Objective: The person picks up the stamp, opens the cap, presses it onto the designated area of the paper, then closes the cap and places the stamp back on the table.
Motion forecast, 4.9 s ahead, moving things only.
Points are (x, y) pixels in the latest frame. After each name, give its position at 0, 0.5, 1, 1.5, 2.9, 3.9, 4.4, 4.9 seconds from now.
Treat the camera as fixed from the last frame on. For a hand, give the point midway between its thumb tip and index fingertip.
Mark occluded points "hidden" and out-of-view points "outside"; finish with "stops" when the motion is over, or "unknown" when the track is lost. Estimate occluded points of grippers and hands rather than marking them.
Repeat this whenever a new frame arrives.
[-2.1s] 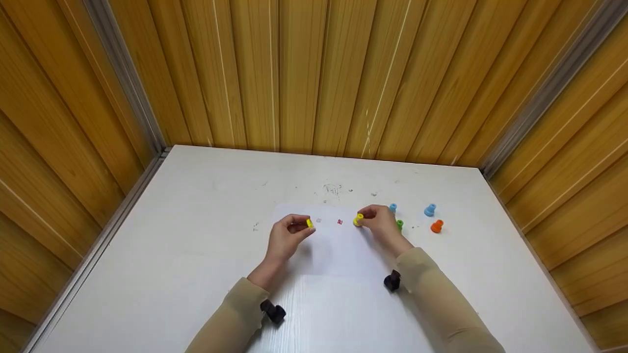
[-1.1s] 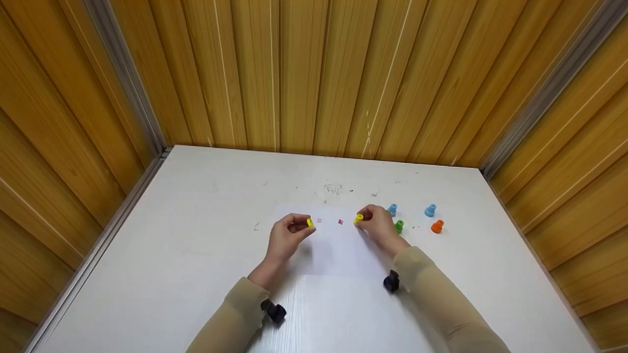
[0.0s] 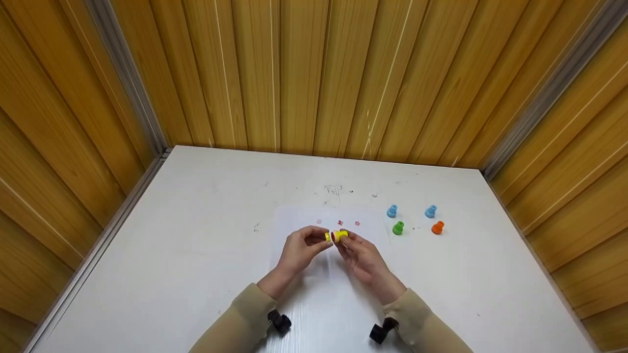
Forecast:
yellow stamp: (339, 235) (338, 237) (338, 238) (349, 229) (446, 241) stops
yellow stamp cap: (328, 237) (331, 238) (331, 239) (343, 230) (443, 244) stops
left hand: (336, 241) (337, 243) (337, 243) (318, 239) (302, 250) stops
right hand: (346, 236) (342, 240) (342, 241) (354, 232) (451, 245) (414, 222) (404, 226) (404, 219)

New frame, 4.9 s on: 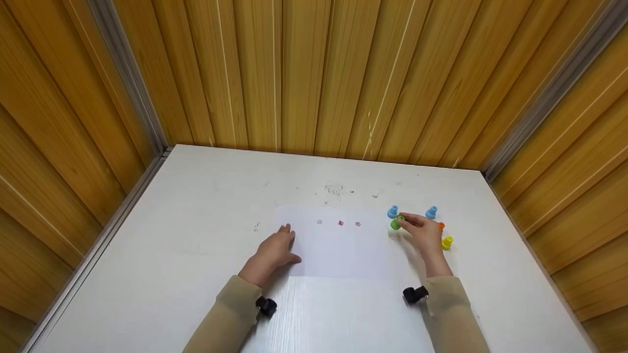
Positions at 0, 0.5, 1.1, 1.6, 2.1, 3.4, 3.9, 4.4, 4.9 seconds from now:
green stamp: (397, 223) (363, 222) (337, 234) (340, 233) (339, 227) (320, 235) (319, 235) (336, 222) (331, 231)
green stamp cap: (394, 226) (358, 225) (330, 236) (328, 235) (303, 217) (297, 216) (300, 218) (315, 225) (322, 232)
left hand: (302, 249) (329, 236) (339, 240) (336, 240) (311, 222) (305, 220) (308, 223) (322, 230) (329, 236)
right hand: (405, 220) (372, 221) (344, 236) (346, 233) (345, 228) (324, 239) (324, 235) (341, 223) (335, 233)

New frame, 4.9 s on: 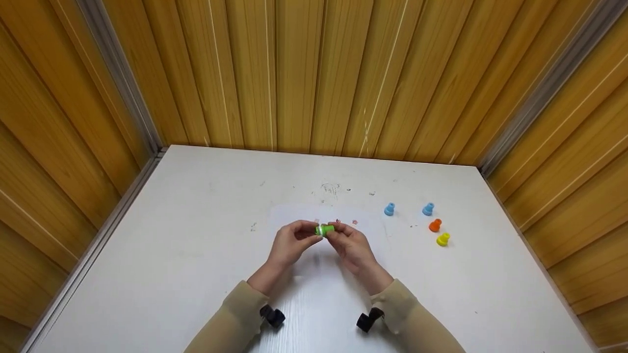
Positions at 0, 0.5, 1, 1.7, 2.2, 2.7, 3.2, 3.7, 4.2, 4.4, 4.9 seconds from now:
green stamp: (328, 229) (327, 231) (331, 228) (344, 219) (406, 204) (410, 209) stops
green stamp cap: (319, 230) (319, 231) (324, 229) (340, 221) (403, 207) (408, 213) stops
light blue stamp: (390, 209) (390, 209) (390, 209) (390, 209) (390, 209) (390, 209) (390, 209) (389, 209) (391, 208) (390, 208) (380, 200)
light blue stamp cap: (389, 213) (389, 213) (389, 213) (389, 213) (389, 213) (389, 213) (389, 213) (388, 213) (389, 212) (388, 212) (376, 203)
left hand: (326, 235) (327, 237) (323, 231) (303, 247) stops
right hand: (332, 232) (331, 234) (336, 230) (352, 220) (411, 205) (416, 210) (410, 198) (399, 204) (397, 207) (397, 206) (387, 201)

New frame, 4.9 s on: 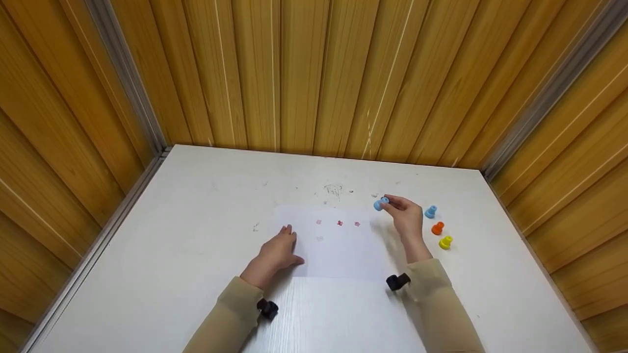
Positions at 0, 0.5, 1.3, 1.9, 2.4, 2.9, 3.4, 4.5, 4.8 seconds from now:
light blue stamp: (382, 203) (347, 222) (337, 231) (347, 224) (343, 234) (344, 235) (343, 234) (336, 235) (335, 237)
light blue stamp cap: (378, 206) (342, 224) (324, 234) (305, 222) (304, 222) (304, 222) (305, 223) (327, 235) (328, 237)
left hand: (304, 251) (324, 235) (331, 236) (311, 224) (311, 224) (311, 225) (312, 225) (334, 238) (334, 239)
right hand: (389, 203) (354, 222) (344, 230) (353, 227) (348, 239) (347, 239) (348, 238) (341, 239) (340, 241)

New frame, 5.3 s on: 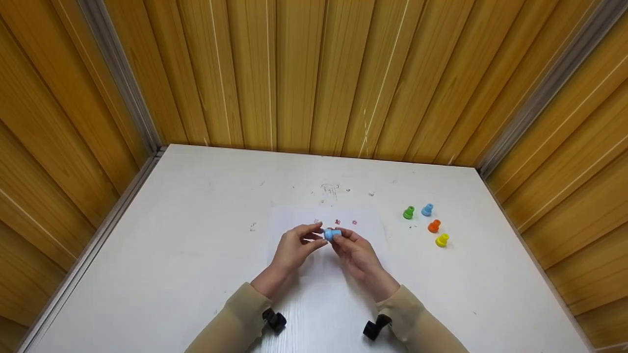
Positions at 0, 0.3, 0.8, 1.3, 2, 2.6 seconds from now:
light blue stamp: (334, 233) (353, 219) (391, 206) (416, 224) (417, 232) (416, 233)
light blue stamp cap: (328, 234) (348, 220) (385, 208) (413, 226) (415, 235) (415, 236)
left hand: (329, 235) (314, 235) (301, 247) stops
right hand: (341, 236) (360, 221) (398, 207) (422, 224) (422, 235) (425, 220)

